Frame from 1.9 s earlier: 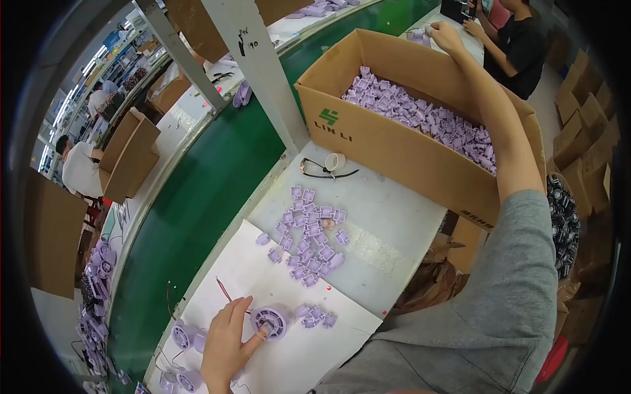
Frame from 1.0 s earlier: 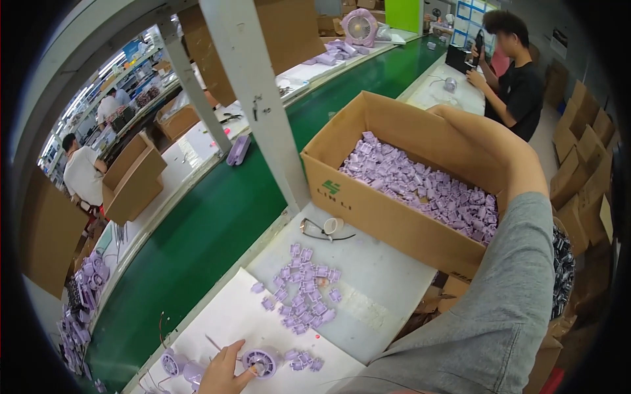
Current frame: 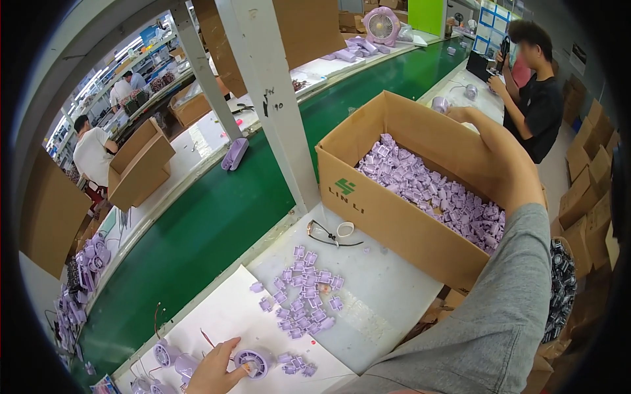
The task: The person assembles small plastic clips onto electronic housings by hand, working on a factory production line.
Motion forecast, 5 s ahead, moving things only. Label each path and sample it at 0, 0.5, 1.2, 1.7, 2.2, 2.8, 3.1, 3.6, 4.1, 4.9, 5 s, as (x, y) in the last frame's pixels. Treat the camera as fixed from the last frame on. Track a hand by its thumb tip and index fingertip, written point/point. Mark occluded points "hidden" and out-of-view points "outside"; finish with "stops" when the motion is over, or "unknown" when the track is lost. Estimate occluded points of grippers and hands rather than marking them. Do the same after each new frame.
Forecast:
purple round fan housing with wires: (252, 362) (251, 361) (253, 361) (253, 361) (253, 361) (250, 357) (242, 338) (245, 338) (251, 339) stops
small purple plastic clip: hidden hidden hidden hidden (251, 295) (236, 296) (212, 322) (226, 328) (232, 323) (230, 317) (228, 316)
left hand: (245, 368)/(237, 340) (247, 371)/(236, 338) (248, 380)/(228, 343) (234, 362)/(235, 357) (229, 368)/(227, 363) (232, 369)/(233, 363) (207, 324)/(206, 316) (221, 331)/(218, 317) (224, 322)/(226, 319) (222, 324)/(224, 317) (221, 322)/(220, 317)
right hand: (438, 123)/(436, 122) (442, 103)/(443, 107) (432, 123)/(432, 118) (448, 107)/(440, 90) (280, 296)/(263, 288) (246, 293)/(231, 281) (222, 326)/(212, 312) (240, 332)/(225, 317) (247, 330)/(230, 314) (237, 317)/(229, 306) (236, 318)/(228, 308)

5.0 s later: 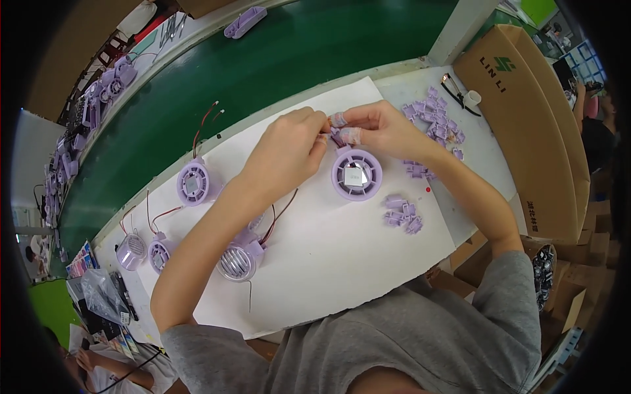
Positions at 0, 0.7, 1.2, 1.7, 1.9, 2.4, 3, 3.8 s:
small purple plastic clip: (335, 131) (341, 135) (334, 141) (333, 146) (328, 140) (334, 139) (337, 136) (341, 140)
left hand: (319, 137)/(320, 130) (316, 135)/(332, 125) (314, 142)/(316, 134) (321, 150)/(332, 131) (315, 151)/(323, 136) (322, 149)/(329, 137) (328, 145)/(330, 136) (337, 143)/(340, 137)
right hand: (344, 136)/(329, 124) (346, 138)/(336, 131) (339, 146)/(332, 114) (350, 148)/(338, 130) (370, 145)/(359, 135) (360, 140)/(359, 134) (357, 135)/(354, 127) (353, 135)/(342, 123)

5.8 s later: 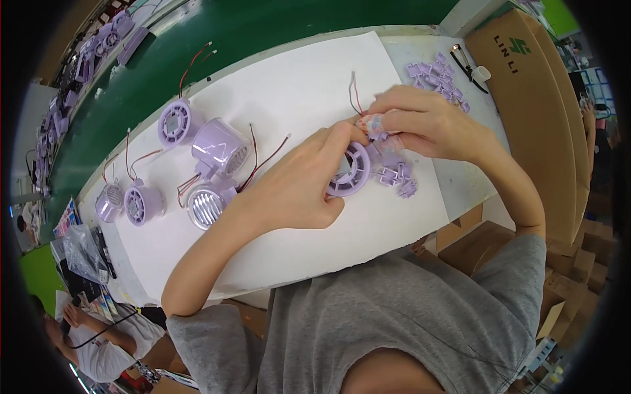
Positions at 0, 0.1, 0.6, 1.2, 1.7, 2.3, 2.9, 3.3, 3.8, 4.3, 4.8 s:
purple round fan housing with wires: (347, 168) (340, 174) (344, 179) (350, 185) (352, 168) (356, 176) (354, 165) (358, 167) (357, 168) (326, 178) (308, 169)
small purple plastic clip: (373, 135) (368, 140) (371, 143) (377, 161) (376, 152) (368, 154) (358, 145) (368, 150) (363, 143) (332, 133) (296, 123)
left hand: (328, 186)/(357, 139) (325, 190)/(357, 147) (325, 195)/(360, 150) (322, 202)/(367, 165) (347, 187)/(364, 167) (340, 194)/(363, 175) (325, 189)/(361, 157) (330, 182)/(366, 162) (348, 173)/(365, 158) (311, 187)/(351, 123) (311, 169)/(307, 115)
right hand: (391, 142)/(381, 130) (391, 148)/(380, 134) (392, 148)/(381, 142) (396, 171)/(400, 163) (387, 163)/(376, 136) (380, 163)/(365, 143) (372, 154)/(358, 137) (379, 162)/(366, 141) (374, 152)/(363, 136) (341, 151)/(333, 139) (355, 119)/(335, 107)

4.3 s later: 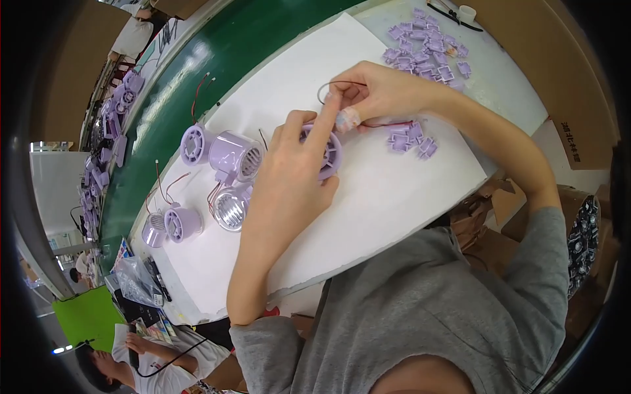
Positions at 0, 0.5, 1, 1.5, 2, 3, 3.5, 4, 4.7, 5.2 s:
purple round fan housing with wires: (317, 151) (295, 147) (303, 140) (298, 134) (205, 74) (131, 168) stops
purple round fan housing with wires: (236, 156) (236, 156) (236, 156) (236, 156) (236, 156) (295, 149) (329, 147) (330, 148) (337, 149) (341, 147)
small purple plastic clip: (329, 115) (292, 115) (295, 115) (291, 109) hidden hidden hidden hidden hidden hidden
left hand: (326, 173)/(337, 97) (320, 155)/(299, 105) (328, 155)/(296, 108) (318, 153)/(294, 105) (217, 57)/(201, 60) (275, 125)/(263, 94) (324, 185)/(328, 151) (285, 128)/(300, 94) (297, 131)/(299, 122) (312, 131)/(309, 124)
right hand: (344, 129)/(336, 121) (346, 95)/(325, 91) (339, 105)/(323, 98) (343, 51)/(325, 30) (436, 89)/(418, 80) (432, 88)/(421, 73) (401, 106)/(381, 96) (323, 89)/(294, 80) (391, 72)/(373, 56) (333, 50)/(323, 38)

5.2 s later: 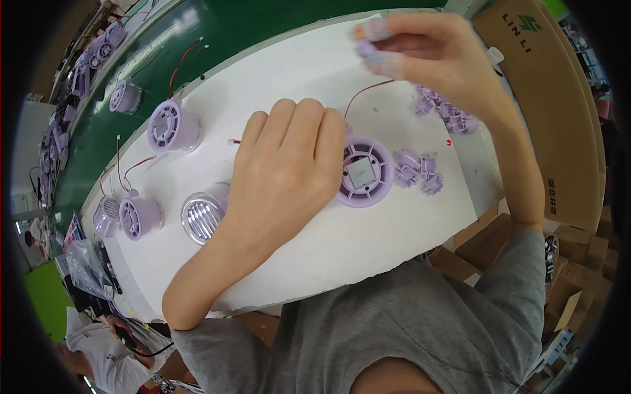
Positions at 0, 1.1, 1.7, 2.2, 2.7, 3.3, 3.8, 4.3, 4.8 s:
purple round fan housing with wires: (361, 172) (329, 186) (325, 188) (327, 166) (345, 160) (358, 151) (363, 153) (368, 152) (368, 146)
small purple plastic clip: (368, 51) (316, 122) (314, 122) (312, 105) (338, 95) (344, 98) (349, 104) (366, 121) (373, 120)
left hand: (321, 140)/(323, 133) (281, 131)/(288, 120) (287, 145)/(294, 128) (284, 123)/(302, 99) (317, 110)/(323, 89) (336, 115)/(338, 89) (343, 116)/(347, 96) (333, 183)/(329, 101) (382, 164)/(359, 117)
right hand: (378, 56)/(364, 37) (328, 133)/(309, 98) (316, 126)/(292, 63) (343, 111)/(318, 84) (384, 108)/(380, 93) (369, 102)/(364, 86) (381, 97)/(365, 80) (388, 125)/(369, 107) (396, 133)/(381, 103)

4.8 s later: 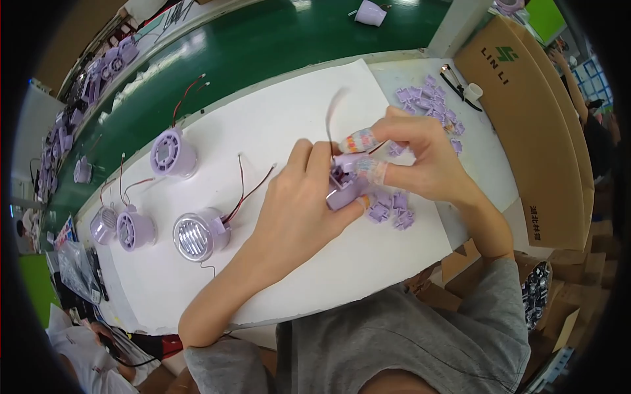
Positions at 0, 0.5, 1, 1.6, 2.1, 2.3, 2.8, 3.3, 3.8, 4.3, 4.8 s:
purple round fan housing with wires: (341, 183) (335, 183) (341, 177) (344, 174) (348, 171) (345, 174) (312, 174) (159, 103) (146, 102) stops
purple round fan housing with wires: (173, 154) (173, 154) (173, 154) (173, 154) (173, 154) (173, 154) (173, 154) (173, 154) (183, 148) (325, 164) (320, 164)
small purple plastic clip: (348, 161) (352, 158) (357, 156) (352, 151) (349, 152) (347, 154) (304, 151) hidden hidden hidden hidden
small purple plastic clip: hidden hidden hidden hidden hidden hidden hidden hidden (384, 113) (365, 119) (360, 104)
left hand: (357, 200)/(336, 158) (347, 202)/(323, 154) (357, 191)/(327, 152) (342, 206)/(326, 146) (343, 202)/(324, 146) (344, 205)/(333, 143) (314, 194)/(312, 139) (171, 84)/(165, 94) (194, 168)/(173, 123) (341, 199)/(303, 140) (302, 125)/(322, 115)
right hand: (369, 172)/(355, 145) (362, 173)/(353, 141) (373, 163)/(359, 136) (368, 155)/(351, 130) (371, 153)/(355, 142) (359, 160)/(343, 142) (375, 109)/(362, 81) (424, 98)/(406, 90) (399, 119)/(379, 108) (377, 124)/(366, 108) (368, 110)/(362, 95)

